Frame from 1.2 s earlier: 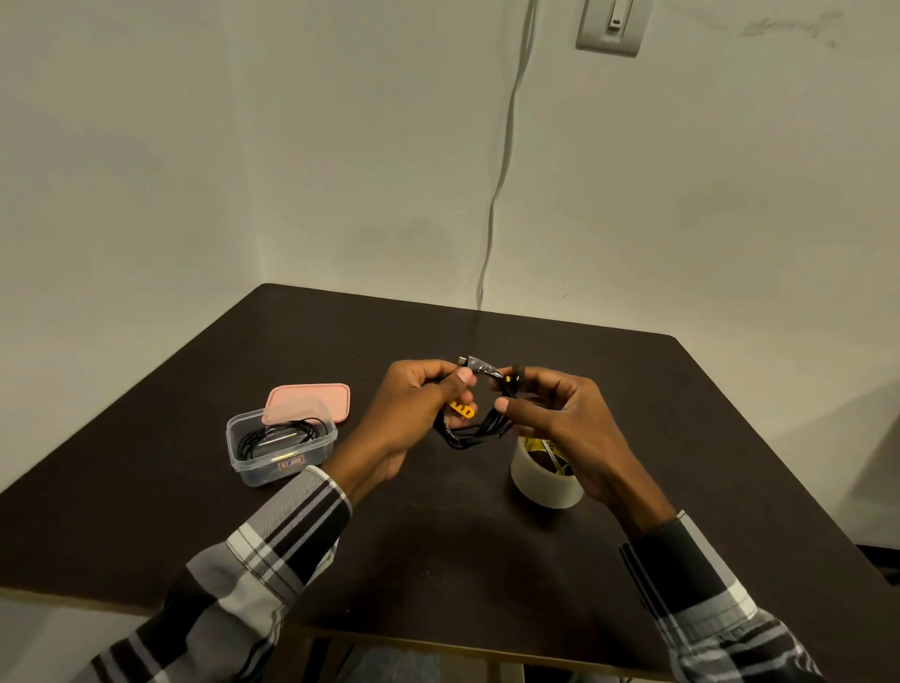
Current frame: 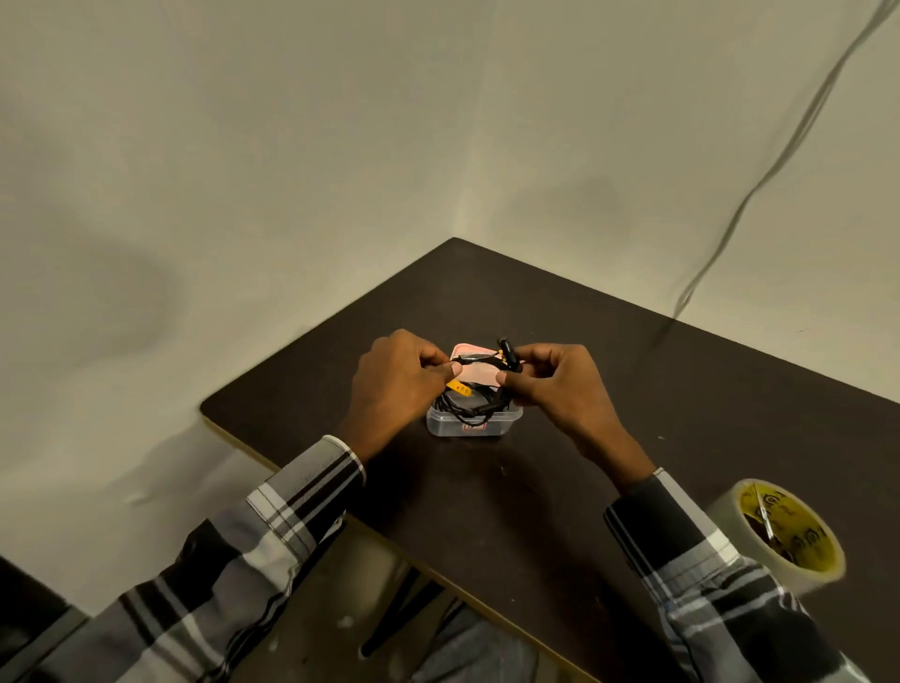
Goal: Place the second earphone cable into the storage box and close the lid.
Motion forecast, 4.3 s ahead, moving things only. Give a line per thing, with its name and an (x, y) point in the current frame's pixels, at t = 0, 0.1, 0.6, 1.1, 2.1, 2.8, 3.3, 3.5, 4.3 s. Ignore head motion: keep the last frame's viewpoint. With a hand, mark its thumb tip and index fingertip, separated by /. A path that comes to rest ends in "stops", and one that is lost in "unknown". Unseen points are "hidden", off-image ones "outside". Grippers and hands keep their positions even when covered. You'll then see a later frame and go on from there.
pink plastic box lid: (478, 363) (478, 363) (478, 363) (478, 363) (491, 368) (494, 361) (481, 386) (481, 388) (464, 372)
left hand: (458, 359)/(455, 365) (459, 363)/(453, 365) (461, 366)/(448, 368) (473, 387)/(478, 388) (453, 352)/(455, 352) (455, 348)/(451, 339) (439, 370)/(443, 363) (437, 376)/(441, 360) (428, 365)/(418, 345)
right hand: (501, 374)/(500, 358) (500, 375)/(500, 351) (494, 375)/(493, 359) (491, 382)/(502, 376) (532, 384)/(528, 382) (536, 367)/(542, 345) (525, 383)/(528, 371) (528, 390)/(526, 374) (505, 372)/(500, 351)

